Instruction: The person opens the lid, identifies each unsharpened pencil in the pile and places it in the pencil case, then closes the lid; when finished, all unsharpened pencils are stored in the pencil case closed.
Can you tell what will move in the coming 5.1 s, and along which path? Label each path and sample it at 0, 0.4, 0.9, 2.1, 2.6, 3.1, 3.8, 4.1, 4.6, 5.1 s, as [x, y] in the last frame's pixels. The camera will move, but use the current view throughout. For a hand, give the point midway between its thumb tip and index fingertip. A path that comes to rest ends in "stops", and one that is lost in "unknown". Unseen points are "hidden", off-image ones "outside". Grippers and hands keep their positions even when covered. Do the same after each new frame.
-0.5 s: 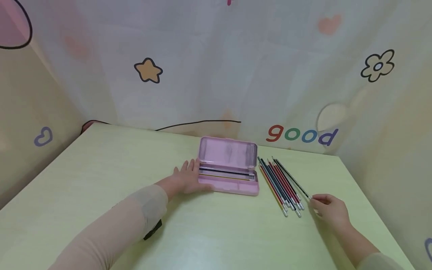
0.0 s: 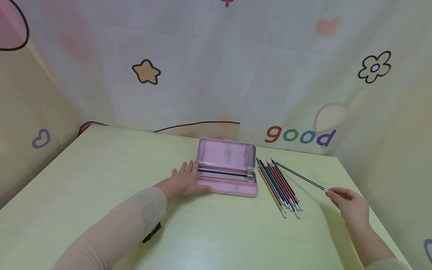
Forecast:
dark blue striped unsharpened pencil: [301, 176] [306, 176] [287, 172] [252, 168] [238, 169] [230, 170] [226, 171] stops
right hand: [320, 186] [328, 187] [312, 180] [279, 168] [269, 168] [261, 167] [253, 167] [252, 167] [250, 166] [256, 165]

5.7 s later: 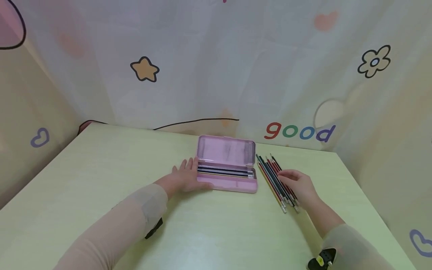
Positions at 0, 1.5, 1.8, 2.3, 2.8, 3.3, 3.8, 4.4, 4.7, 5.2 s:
dark blue striped unsharpened pencil: hidden [282, 185] [282, 185] [283, 184] [290, 180] [294, 175] [277, 169] [265, 167] [259, 166] [250, 163]
right hand: [276, 170] [294, 202] [293, 203] [297, 204] [310, 193] [315, 183] [302, 176] [291, 173] [286, 169] [277, 164]

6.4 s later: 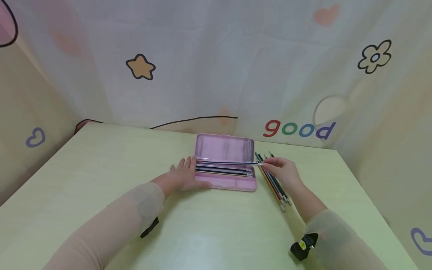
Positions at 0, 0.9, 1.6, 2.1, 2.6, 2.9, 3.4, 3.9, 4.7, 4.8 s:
dark blue striped unsharpened pencil: [231, 163] [224, 168] stops
right hand: [262, 160] [253, 163] [258, 166] [276, 177] [283, 189] [285, 194] [286, 194] [284, 195] [292, 190] [296, 187]

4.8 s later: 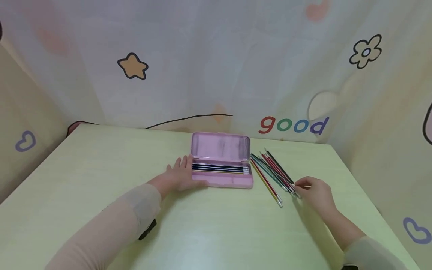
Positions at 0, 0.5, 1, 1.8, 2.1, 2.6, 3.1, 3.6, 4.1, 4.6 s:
dark blue striped unsharpened pencil: [276, 171] [286, 165] [283, 162] [259, 164] [243, 166] [226, 166] [221, 165] stops
right hand: [292, 183] [307, 174] [307, 173] [284, 171] [270, 168] [255, 164] [248, 162] [247, 161] [253, 159] [273, 166]

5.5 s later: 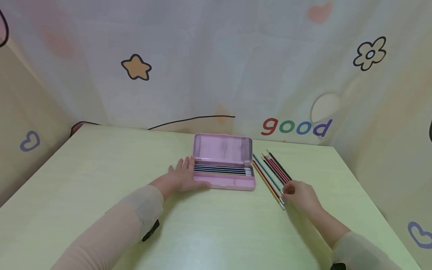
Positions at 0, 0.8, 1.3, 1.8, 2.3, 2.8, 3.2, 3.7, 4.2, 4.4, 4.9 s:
teal unsharpened pencil: [269, 175] [271, 175] [291, 164] [267, 165] [237, 167] [224, 167] stops
right hand: [280, 190] [288, 184] [316, 169] [295, 166] [268, 163] [252, 160] [250, 161] [252, 163] [260, 176] [260, 174] [262, 171]

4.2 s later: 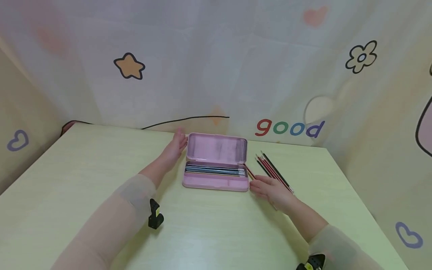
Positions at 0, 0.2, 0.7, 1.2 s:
pink pencil case: [217, 163] [217, 162] [217, 169] [217, 173]
left hand: [187, 132] [185, 132] [182, 141] [192, 171]

